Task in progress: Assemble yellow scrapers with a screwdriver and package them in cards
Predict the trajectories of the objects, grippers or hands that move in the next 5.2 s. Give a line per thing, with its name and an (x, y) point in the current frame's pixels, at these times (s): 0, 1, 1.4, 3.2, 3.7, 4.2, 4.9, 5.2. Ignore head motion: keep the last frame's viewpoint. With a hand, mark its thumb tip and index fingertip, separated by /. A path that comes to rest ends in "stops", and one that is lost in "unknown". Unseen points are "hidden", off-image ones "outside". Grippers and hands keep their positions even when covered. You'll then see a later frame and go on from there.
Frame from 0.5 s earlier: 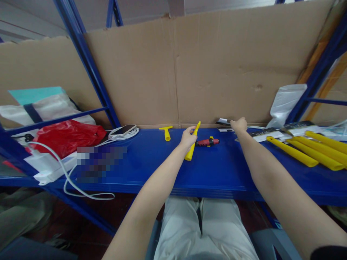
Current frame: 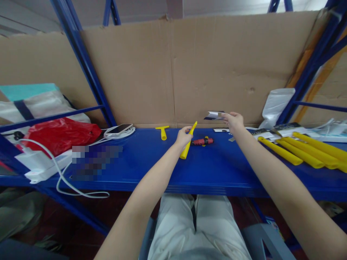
yellow scraper: (188, 143) (187, 142) (187, 141) hidden (209, 144) (212, 145) (212, 147) (210, 144)
black and white packaging card: (215, 116) (214, 117) (212, 118) (190, 131) (197, 125) (195, 131) (195, 134) (193, 133)
right hand: (220, 115)/(229, 113) (219, 119)/(227, 117) (217, 120)/(223, 115) (197, 129)/(199, 130) (203, 125)/(203, 126) (203, 129)/(204, 130) (201, 132)/(202, 129) (200, 131)/(201, 127)

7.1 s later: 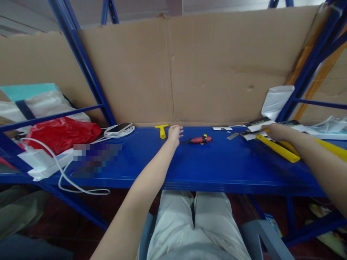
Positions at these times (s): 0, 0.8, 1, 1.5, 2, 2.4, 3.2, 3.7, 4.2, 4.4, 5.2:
yellow scraper: (162, 131) (162, 131) (162, 131) (162, 127) (163, 129) (174, 129) (209, 131) (205, 129) (198, 132) stops
left hand: (182, 127)/(179, 124) (182, 128)/(181, 124) (182, 128)/(180, 124) (169, 131)/(170, 128) (166, 137)/(163, 131) (175, 133)/(174, 130) (199, 136)/(204, 128) (195, 134)/(197, 131) (200, 136)/(199, 135) (200, 137)/(198, 135) (198, 137)/(195, 134)
right hand: (267, 133)/(259, 131) (262, 134)/(257, 132) (244, 128)/(242, 127) (231, 131)/(230, 132) (230, 134)/(228, 134) (227, 134)/(225, 134) (219, 127)/(219, 124) (217, 125)/(212, 119) (207, 131)/(200, 125) (208, 130)/(202, 124) (233, 139)/(226, 139)

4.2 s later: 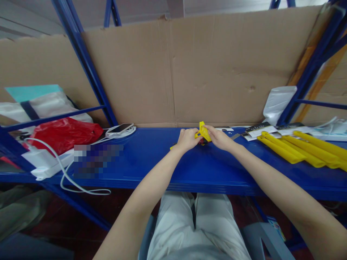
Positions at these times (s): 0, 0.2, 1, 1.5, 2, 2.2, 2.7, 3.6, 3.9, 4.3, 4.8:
metal scraper blade: (235, 136) (235, 136) (230, 138) (223, 139) (221, 139) (222, 139) (219, 136) (220, 129) (221, 131) (219, 134) (217, 134)
right hand: (208, 132)/(201, 126) (210, 131)/(203, 124) (234, 140)/(228, 140) (230, 138)/(221, 132) (228, 142)/(225, 141) (228, 141)/(226, 143) (226, 137)/(226, 139) (220, 125)/(222, 127) (221, 125)/(223, 128) (217, 134)/(218, 136) (216, 139)/(216, 141)

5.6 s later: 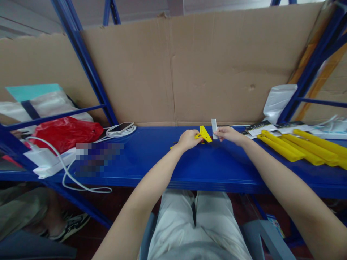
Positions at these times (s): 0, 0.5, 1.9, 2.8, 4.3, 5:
red and black screwdriver: hidden hidden hidden hidden (205, 139) (208, 130)
metal scraper blade: (215, 129) (209, 133) (208, 132) (211, 134) (200, 130) (200, 130)
left hand: (202, 138)/(200, 136) (202, 139)/(201, 137) (202, 138)/(207, 132) (204, 138)/(210, 133) (196, 135)/(200, 129) (195, 134)/(198, 129)
right hand: (210, 133)/(218, 136) (204, 134)/(214, 138) (203, 133)/(211, 136) (208, 128)/(213, 133) (206, 143)/(205, 138) (208, 132)/(209, 131)

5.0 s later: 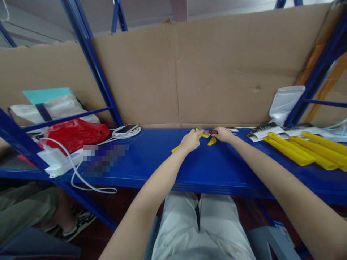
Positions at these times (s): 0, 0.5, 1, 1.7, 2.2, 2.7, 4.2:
yellow scraper: (198, 134) (200, 138) (200, 140) (201, 141) (200, 140) (202, 140) (205, 139)
red and black screwdriver: (213, 132) (205, 126) stops
metal scraper blade: (204, 132) (205, 136) (205, 137) (206, 139) (205, 139) (208, 140) hidden
small yellow clamp plate: (212, 141) (212, 141) (216, 146) (219, 147) (219, 142) (221, 127) (210, 139)
left hand: (199, 136)/(202, 131) (199, 139)/(203, 135) (199, 140)/(202, 137) (199, 141)/(203, 137) (199, 141)/(202, 137) (201, 142)/(203, 135) (205, 142)/(207, 140)
right hand: (212, 134)/(213, 134) (213, 132)/(211, 132) (217, 146)/(213, 143) (217, 149)/(221, 148) (224, 143)/(221, 142) (219, 127)/(220, 122) (209, 136)/(209, 132)

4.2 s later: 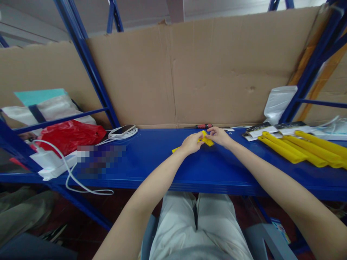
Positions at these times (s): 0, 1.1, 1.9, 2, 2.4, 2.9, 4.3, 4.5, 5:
small screw: hidden hidden (226, 138) (224, 137) (211, 133) (209, 136) hidden hidden hidden
left hand: (202, 142)/(203, 139) (202, 141)/(205, 138) (203, 143)/(205, 140) (203, 143)/(205, 140) (204, 144)/(206, 140) (207, 143)/(210, 140) (197, 142)/(201, 132) (196, 144)/(201, 136) (197, 145)/(201, 138)
right hand: (206, 135)/(206, 132) (234, 135)/(229, 131) (228, 137)/(225, 138) unknown

